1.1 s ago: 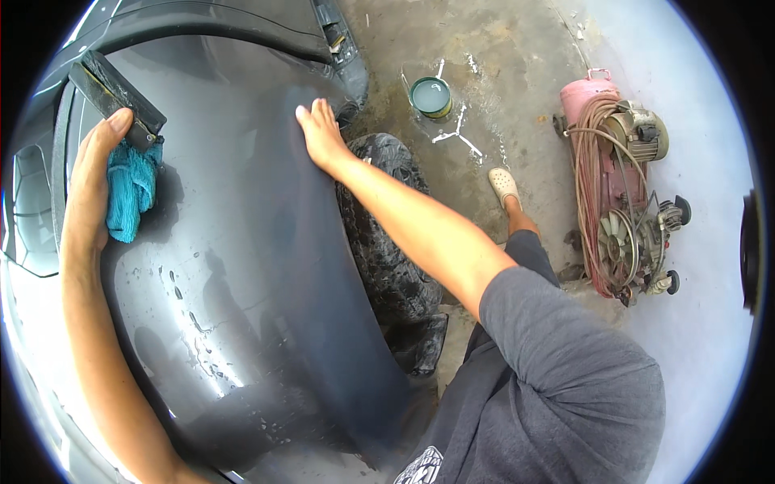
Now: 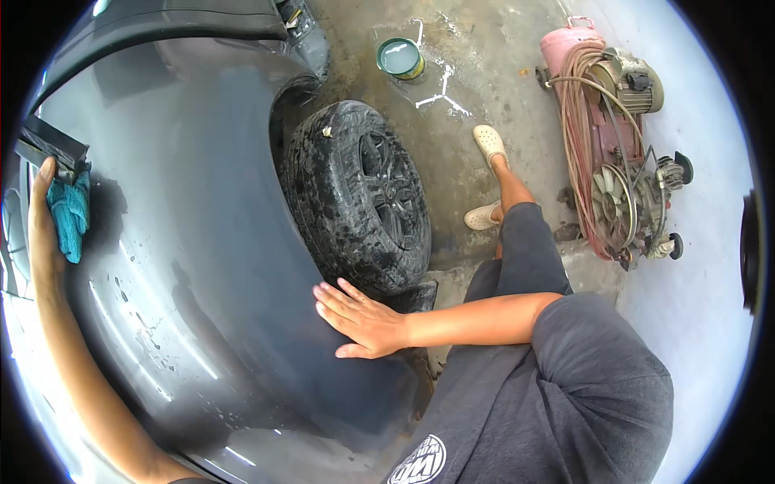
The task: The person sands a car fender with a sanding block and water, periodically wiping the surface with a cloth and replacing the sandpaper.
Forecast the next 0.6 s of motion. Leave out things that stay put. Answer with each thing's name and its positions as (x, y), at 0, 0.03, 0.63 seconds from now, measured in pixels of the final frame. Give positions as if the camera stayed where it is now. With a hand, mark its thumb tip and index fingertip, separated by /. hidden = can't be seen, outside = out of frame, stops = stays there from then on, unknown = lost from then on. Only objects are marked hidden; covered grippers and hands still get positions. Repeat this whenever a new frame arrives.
teal cloth: (70, 212) (71, 212) (88, 218)
left hand: (49, 167)/(67, 157) (47, 168)/(66, 158) (66, 172)/(89, 160)
right hand: (339, 353)/(317, 303) (330, 348)/(308, 296) (356, 242)/(338, 197)

